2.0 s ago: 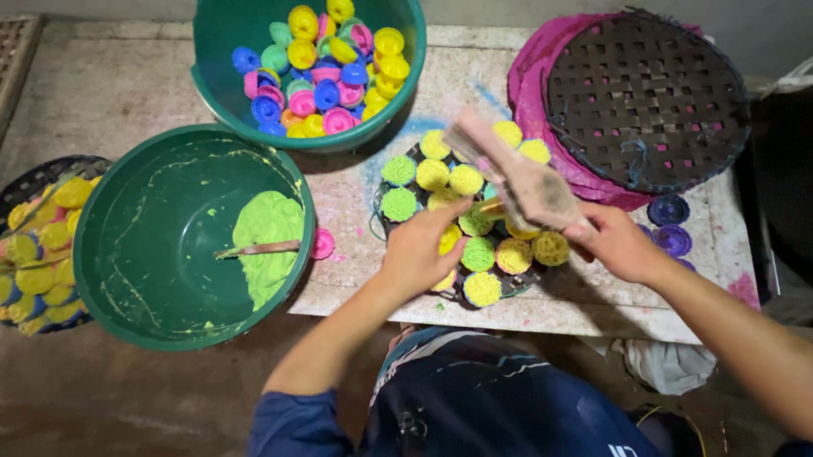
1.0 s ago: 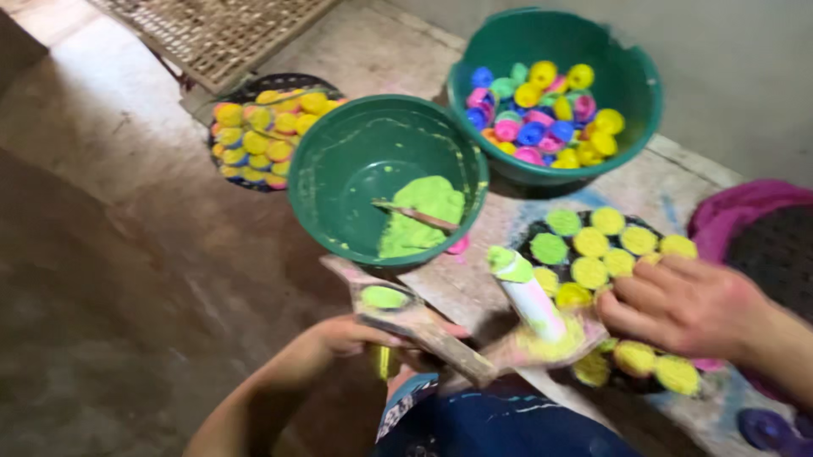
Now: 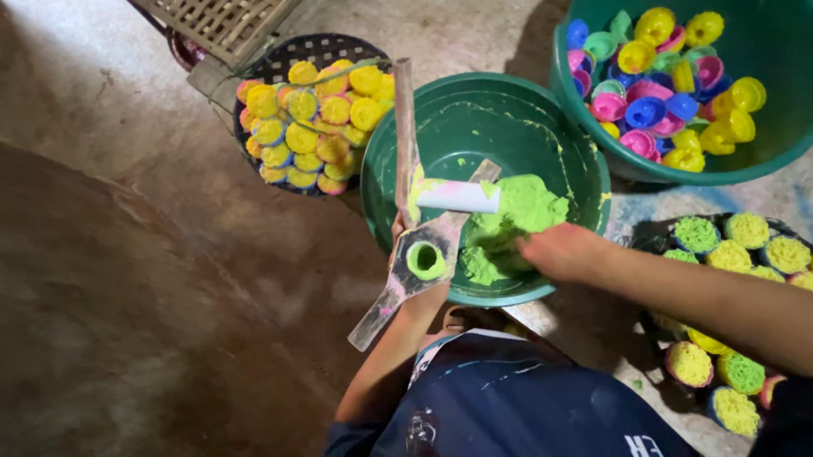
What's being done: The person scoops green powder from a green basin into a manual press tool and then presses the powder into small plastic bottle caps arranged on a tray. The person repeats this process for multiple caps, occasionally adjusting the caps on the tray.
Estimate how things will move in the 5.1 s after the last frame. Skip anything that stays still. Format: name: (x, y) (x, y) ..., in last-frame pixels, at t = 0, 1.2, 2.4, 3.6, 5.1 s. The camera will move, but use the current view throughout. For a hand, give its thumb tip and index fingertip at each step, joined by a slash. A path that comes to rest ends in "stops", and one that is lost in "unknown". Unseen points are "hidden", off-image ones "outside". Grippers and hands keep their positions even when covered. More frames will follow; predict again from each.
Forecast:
wooden press half with brass barrel: (426, 259) (473, 240) (472, 242) (442, 175) outside
wooden press half with white plunger: (413, 190) (494, 190) (504, 177) (433, 100) outside
thin wooden spatula: (511, 241) (561, 251) (558, 227) (498, 219) (545, 245)
left hand: (451, 236)/(436, 218) (496, 243)/(487, 200) (494, 231)/(489, 180) (460, 164)/(427, 123) outside
right hand: (540, 256)/(535, 249) (647, 279)/(604, 258) (661, 268)/(636, 238) (524, 249)/(508, 217) outside

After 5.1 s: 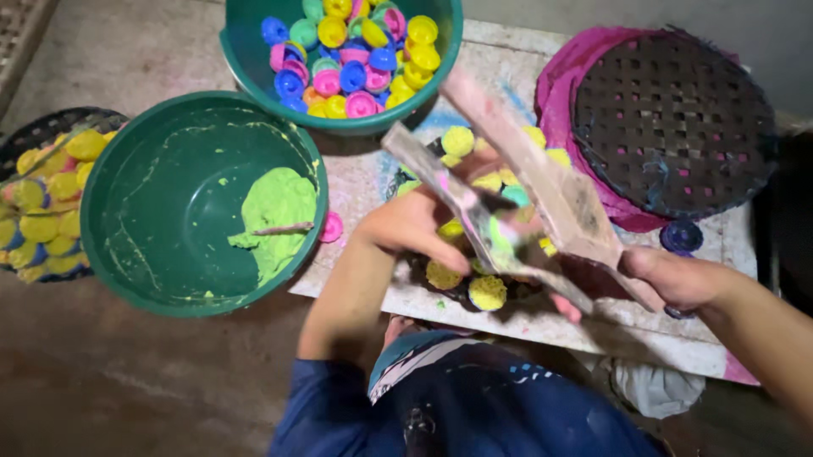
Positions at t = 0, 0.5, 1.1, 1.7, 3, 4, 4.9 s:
wooden press half with brass barrel: (493, 239) (481, 221) (467, 210) (462, 212) (553, 163) (532, 170) (543, 168)
wooden press half with white plunger: (572, 216) (519, 195) (496, 196) (491, 192) (596, 174) (555, 156) (567, 153)
left hand: (466, 256)/(506, 157) (404, 135)/(418, 130) (402, 120)/(412, 125) (403, 111)/(415, 116) (464, 222)/(464, 184) (490, 84)/(494, 99) (507, 82)/(508, 95)
right hand: (629, 254)/(553, 273) (563, 218)/(547, 257) (523, 217)/(519, 233) (519, 212)/(516, 246) (621, 204)/(590, 225) (578, 170)/(578, 191) (593, 168)/(594, 187)

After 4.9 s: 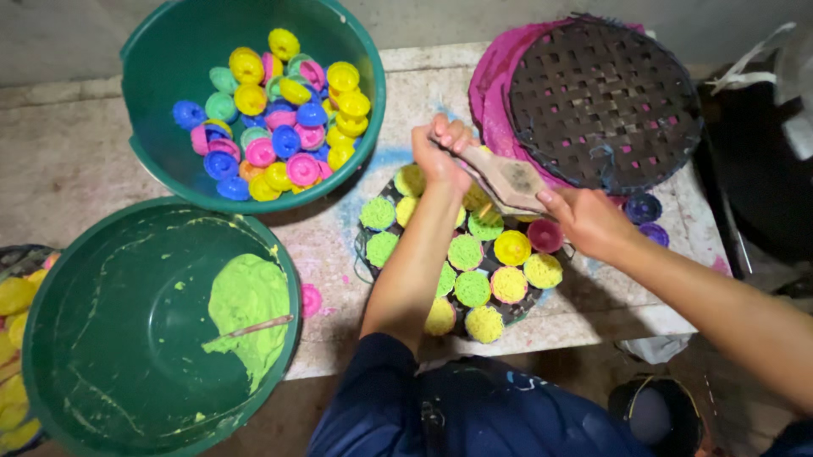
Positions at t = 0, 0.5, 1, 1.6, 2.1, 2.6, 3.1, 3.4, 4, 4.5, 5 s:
wooden press half with brass barrel: (498, 203) (508, 195) (535, 163) outside outside outside outside outside (133, 424) (122, 424) (100, 443)
wooden press half with white plunger: (516, 183) (531, 181) (569, 161) outside outside outside outside outside (133, 359) (103, 350) (86, 360)
thin wooden spatula: (253, 329) (253, 329) (253, 329) (253, 329) (253, 329) (216, 330) (228, 325) (278, 345) (241, 356) (199, 369) (198, 351)
left hand: (435, 129)/(440, 141) (455, 129)/(485, 135) (464, 241)/(473, 198) outside outside outside outside outside (181, 411)/(142, 387) (157, 425)/(91, 389) (141, 426)/(84, 393)
right hand: (545, 194)/(552, 205) (563, 194)/(566, 208) (597, 184)/(596, 206) outside outside (207, 361)/(188, 348) (232, 354)/(236, 347) (234, 385)/(238, 373) (163, 425)/(161, 404) outside outside/(92, 454)

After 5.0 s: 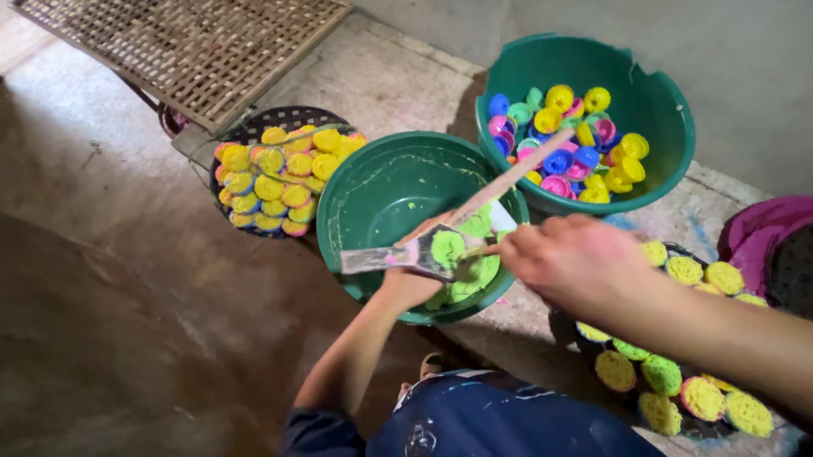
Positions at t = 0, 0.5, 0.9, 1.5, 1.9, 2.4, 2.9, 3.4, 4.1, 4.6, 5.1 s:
wooden press half with brass barrel: (441, 251) (420, 225) (424, 212) (509, 263) (659, 362) (753, 411) outside outside (768, 367) (749, 350) (756, 352)
wooden press half with white plunger: (483, 199) (426, 154) (412, 143) (603, 207) outside outside outside outside outside (792, 362) (803, 361)
thin wooden spatula: (485, 250) (451, 224) (468, 225) (460, 246) (456, 258) stops
woven tray of yellow and green filled caps: (673, 336) (673, 336) (673, 336) (673, 336) (673, 336) (673, 336) (700, 352) (685, 342) (683, 323) stops
left hand: (471, 261)/(458, 217) (439, 222)/(421, 190) (436, 212)/(412, 184) (524, 296)/(536, 292) (673, 402)/(685, 362) outside/(788, 423) (617, 359)/(602, 319) (607, 279)/(623, 257) (743, 258)/(763, 264) (722, 250)/(736, 261) (734, 247)/(750, 260)
right hand: (530, 264)/(514, 247) (482, 258)/(465, 223) (483, 246)/(475, 221) (648, 253)/(589, 194) outside outside outside outside outside outside/(787, 431) outside/(795, 433)

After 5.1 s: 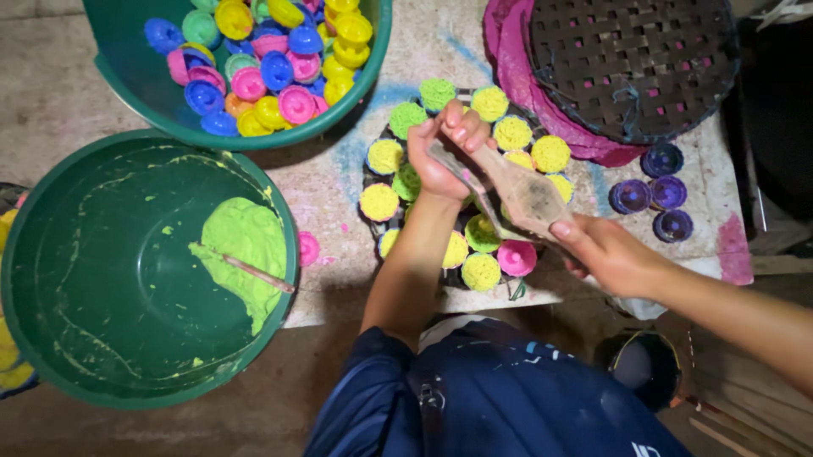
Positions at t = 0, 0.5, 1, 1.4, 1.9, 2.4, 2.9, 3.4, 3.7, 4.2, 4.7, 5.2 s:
wooden press half with brass barrel: (500, 218) (500, 219) (516, 214) (554, 186) (554, 255) (536, 252) (534, 249) (552, 254) (571, 259) (600, 224) (597, 325) outside
wooden press half with white plunger: (533, 202) (533, 201) (551, 202) (595, 187) (585, 236) (561, 237) (559, 235) (576, 241) (597, 246) (625, 223) (629, 300) outside
left hand: (428, 125)/(448, 130) (435, 120)/(453, 125) (469, 155)/(499, 157) (472, 247)/(471, 202) (478, 147)/(504, 169) (466, 147)/(482, 176) (465, 146)/(483, 174) (485, 142)/(503, 170) (487, 149)/(545, 166) (521, 265)/(511, 217) (602, 272)/(637, 223) outside
right hand: (559, 226)/(563, 256) (564, 224)/(571, 261) (582, 229)/(586, 257) (622, 219)/(603, 252) (617, 248)/(617, 300) (590, 255)/(587, 277) (589, 254)/(590, 274) (610, 258)/(608, 274) (629, 264)/(628, 289) (659, 262)/(631, 290) (687, 349)/(691, 292) outside/(571, 429)

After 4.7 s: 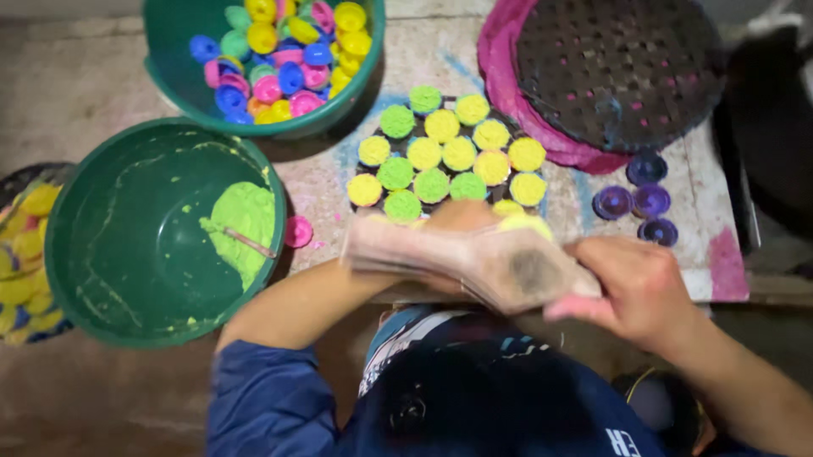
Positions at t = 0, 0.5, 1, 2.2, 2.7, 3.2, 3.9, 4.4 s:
wooden press half with brass barrel: (495, 289) (370, 443) (79, 371) (41, 359) (54, 340) (81, 324) (45, 340) (22, 322)
wooden press half with white plunger: (523, 269) (413, 430) (72, 310) outside (35, 267) (59, 267) (19, 266) outside
thin wooden spatula: (241, 239) (241, 239) hidden (227, 291) (186, 244) (164, 266) (131, 287) (42, 258)
left hand: (503, 243)/(526, 199) (365, 438)/(375, 404) (75, 394)/(104, 362) (64, 326)/(26, 328) (86, 323)/(16, 295) (111, 311)/(81, 288) (74, 316)/outside (33, 297)/outside
right hand: (566, 313)/(585, 271) (442, 433)/(457, 373) (84, 247)/(41, 248) (215, 296)/(220, 295) (143, 250)/(157, 238) (145, 278)/(137, 275) (101, 313)/(81, 300) (57, 295)/outside

